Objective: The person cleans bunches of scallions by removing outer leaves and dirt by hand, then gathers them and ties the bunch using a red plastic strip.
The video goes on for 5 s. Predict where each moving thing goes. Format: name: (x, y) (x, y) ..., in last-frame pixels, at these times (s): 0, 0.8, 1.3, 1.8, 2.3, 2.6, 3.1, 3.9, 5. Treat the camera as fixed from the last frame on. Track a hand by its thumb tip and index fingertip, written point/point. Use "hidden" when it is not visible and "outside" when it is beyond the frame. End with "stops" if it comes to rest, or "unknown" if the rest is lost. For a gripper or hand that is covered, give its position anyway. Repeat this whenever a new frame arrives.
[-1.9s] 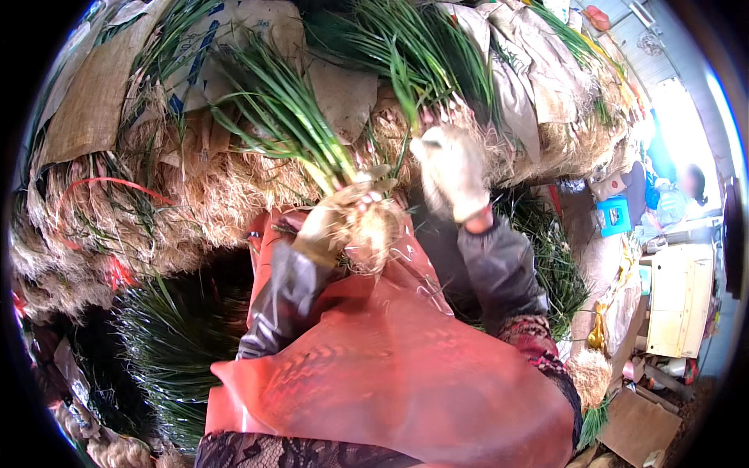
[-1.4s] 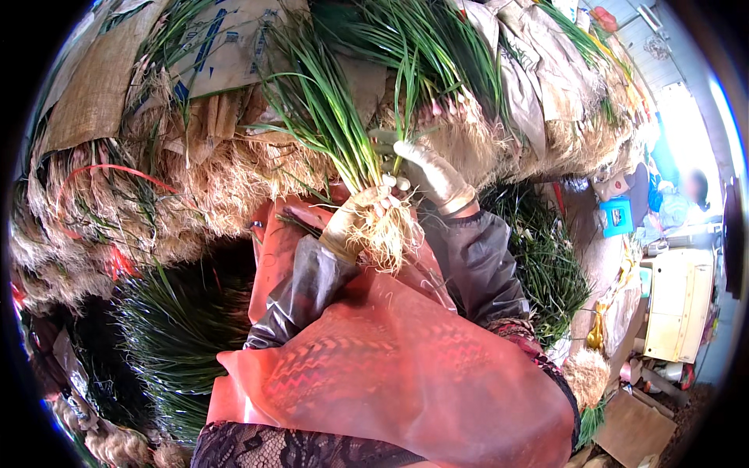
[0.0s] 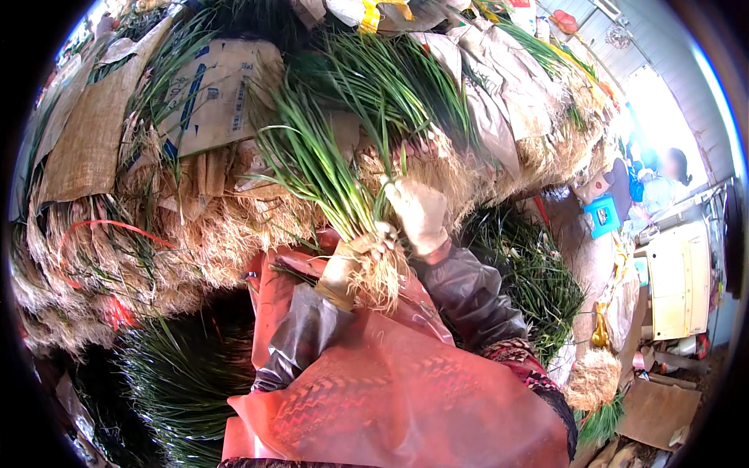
large scallion bunch: (348, 208) (336, 218) (328, 221) (319, 200) (324, 203) (310, 213) (341, 180) (336, 197) (346, 202)
left hand: (378, 233)/(385, 228) (364, 242)/(372, 237) (333, 236)/(345, 232) (347, 216)/(360, 204) (358, 227)/(365, 224) (335, 235)/(345, 228) (372, 196)/(384, 189) (362, 205)/(376, 187) (358, 216)/(375, 196)
right hand: (385, 184)/(393, 185) (394, 197)/(388, 200) (412, 176)/(411, 176) (393, 184)/(404, 187) (358, 199)/(359, 196) (385, 203)/(390, 201) (399, 185)/(404, 184) (431, 162)/(444, 162) (425, 201)/(438, 196)

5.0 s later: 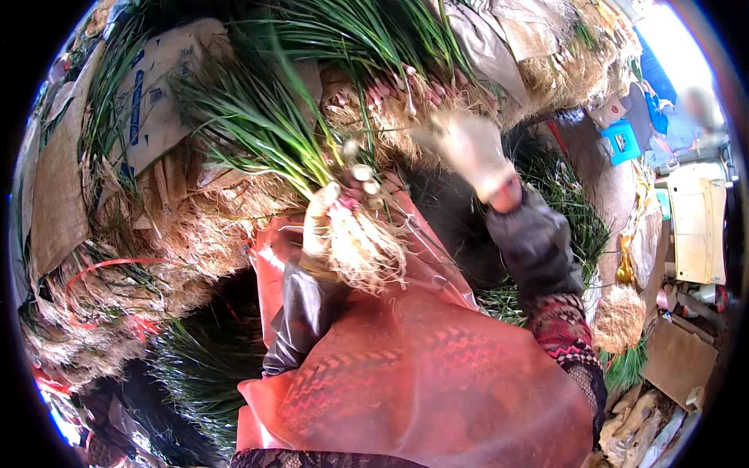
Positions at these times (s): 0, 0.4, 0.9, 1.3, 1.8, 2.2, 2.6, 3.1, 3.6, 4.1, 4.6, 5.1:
large scallion bunch: (310, 170) (315, 173) (290, 171) (325, 147) (283, 159) (324, 144) (311, 170) (305, 180) (257, 176) (303, 163) (309, 158) (317, 165)
left hand: (326, 186)/(348, 154) (339, 189)/(363, 172) (324, 185)/(345, 174) (360, 161)/(378, 152) (313, 176)/(328, 155) (352, 156)/(372, 147) (336, 183)/(357, 175) (323, 203)/(341, 197) (286, 191)/(300, 178) (334, 175)/(356, 158) (337, 174)/(350, 162) (331, 189)/(346, 176)
right hand: (417, 145)/(435, 136) (357, 146)/(345, 105) (400, 126)/(416, 119) (395, 150)/(399, 154) (396, 49)/(404, 52) (366, 117)/(364, 113) (348, 134)/(350, 131) (371, 118)/(374, 122) (368, 99)/(369, 81) (380, 79)/(385, 70) (347, 120)/(348, 120) (414, 67)/(427, 64)

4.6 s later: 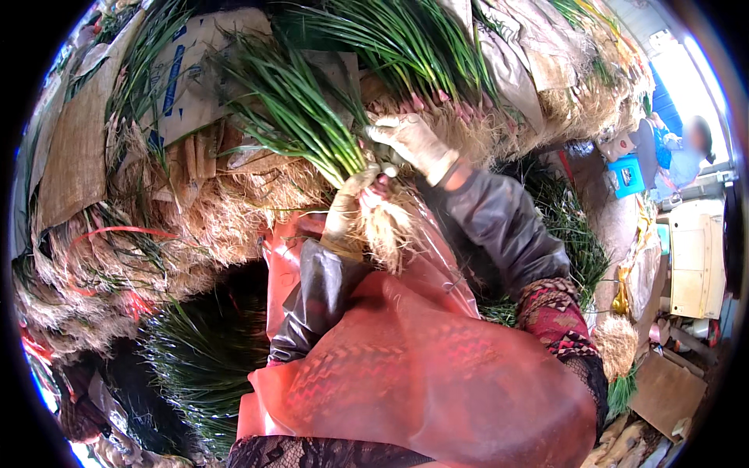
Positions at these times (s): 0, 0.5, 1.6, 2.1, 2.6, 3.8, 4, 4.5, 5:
large scallion bunch: (339, 158) (345, 166) (340, 183) (330, 195) (349, 184) (323, 204) (337, 191) (338, 177) (337, 184)
left hand: (364, 175)/(377, 166) (357, 189)/(371, 179) (357, 205)/(371, 199) (342, 218)/(356, 204) (370, 205)/(387, 202) (336, 224)/(352, 214) (355, 218)/(370, 210) (354, 211)/(372, 203) (334, 222)/(352, 209)
right hand: (375, 128)/(375, 128) (437, 84)/(449, 83) (369, 153)/(362, 148) (409, 150)/(432, 151) (385, 169)/(389, 164) (436, 166)/(444, 165) (434, 98)/(435, 106) (391, 134)/(394, 130) (445, 190)/(454, 191)

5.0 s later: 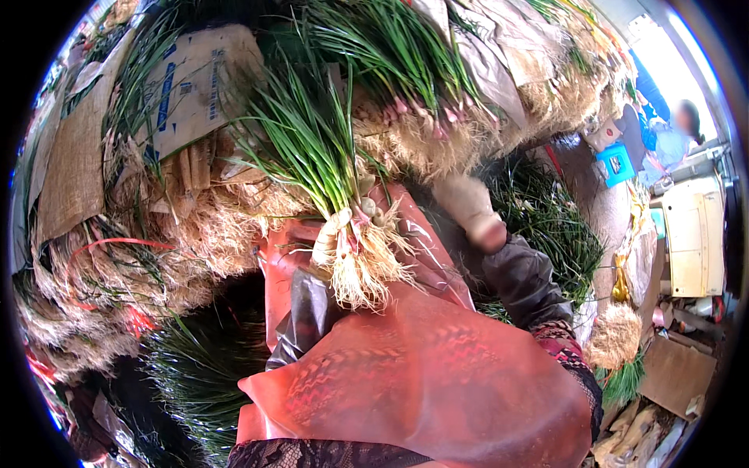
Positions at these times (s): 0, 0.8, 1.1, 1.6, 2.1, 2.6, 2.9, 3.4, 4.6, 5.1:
large scallion bunch: (331, 185) (347, 185) (341, 186) (328, 194) (338, 195) (330, 204) (335, 205) (313, 215) (303, 243) (214, 454)
left hand: (329, 221)/(346, 208) (368, 205)/(380, 195) (358, 211)/(372, 197) (315, 217)/(328, 202) (330, 232)/(342, 218) (340, 232)/(346, 207) (348, 224)/(358, 198) (350, 234)/(356, 206) (338, 317)/(299, 276) (291, 465)/(247, 440)
right hand: (437, 190)/(446, 191) (390, 155)/(384, 152) (397, 152)/(374, 153) (410, 149)/(404, 152) (357, 177)/(349, 169) (435, 178)/(438, 178) (411, 235)/(417, 199) (360, 231)/(360, 177) (331, 247)/(299, 229) outside/(235, 467)

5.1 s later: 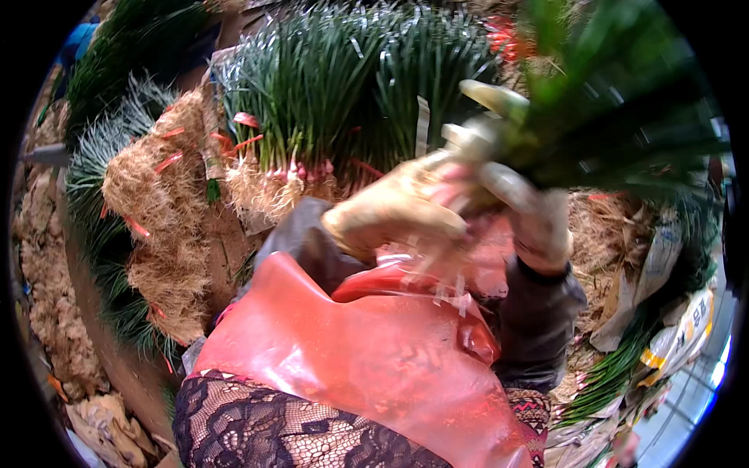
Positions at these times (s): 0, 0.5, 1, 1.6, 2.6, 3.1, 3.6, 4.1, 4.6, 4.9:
large scallion bunch: (544, 135) (276, 124) (356, 71) (356, 71) (356, 71) (356, 71) hidden hidden hidden hidden
red plastic strip: (242, 145) (242, 145) (242, 145) hidden (361, 121) (422, 153) (407, 130) (530, 206) stops
small scallion bunch: hidden hidden hidden hidden hidden hidden hidden hidden (601, 342) (583, 343)
left hand: (454, 239)/(490, 172) (290, 180)/(287, 173) (333, 142)/(294, 106) (396, 92)/(391, 70) (257, 92)/(265, 117) (346, 134)/(346, 116) (372, 116)/(380, 97) (579, 311)/(587, 303) (587, 347)/(580, 350) (563, 350)/(554, 353)
right hand: (480, 169)/(473, 118) (301, 169)/(315, 153) (326, 179)/(336, 157) (561, 224)/(574, 211) (456, 141)/(460, 124) (475, 207)/(473, 166) (592, 336)/(596, 307) (599, 358)/(598, 360) (592, 340)/(592, 344) (567, 357)/(565, 359)

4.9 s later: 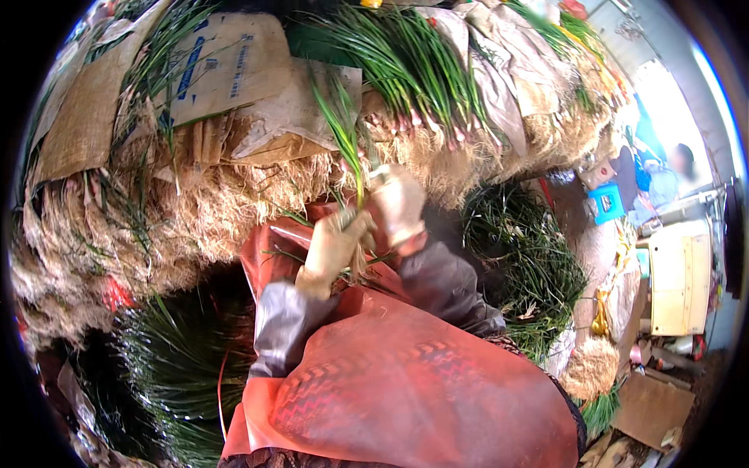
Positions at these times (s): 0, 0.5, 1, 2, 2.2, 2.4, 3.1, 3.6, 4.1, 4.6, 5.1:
small scallion bunch: (357, 181) (317, 171) (344, 184) (352, 162) (355, 164) (347, 168) (348, 179) (347, 183) (349, 187) (335, 186) (312, 166)
left hand: (367, 219)/(373, 230) (338, 190)/(360, 193) (352, 209)/(364, 218) (381, 181)/(393, 183) (381, 191)/(385, 190) (370, 195)/(373, 192) (367, 207)/(374, 204) (362, 209)/(379, 214) (364, 214)/(377, 216) (359, 213)/(373, 210) (350, 182)/(361, 172)
right hand: (390, 173)/(393, 173) (407, 119)/(416, 123) (362, 198)/(348, 168) (401, 148)/(395, 147) (390, 158)/(378, 157) (386, 155)/(376, 156) (364, 176)/(360, 177) (399, 156)/(389, 162) (365, 176)/(356, 178) (405, 146)/(425, 149) (439, 148)/(445, 138)

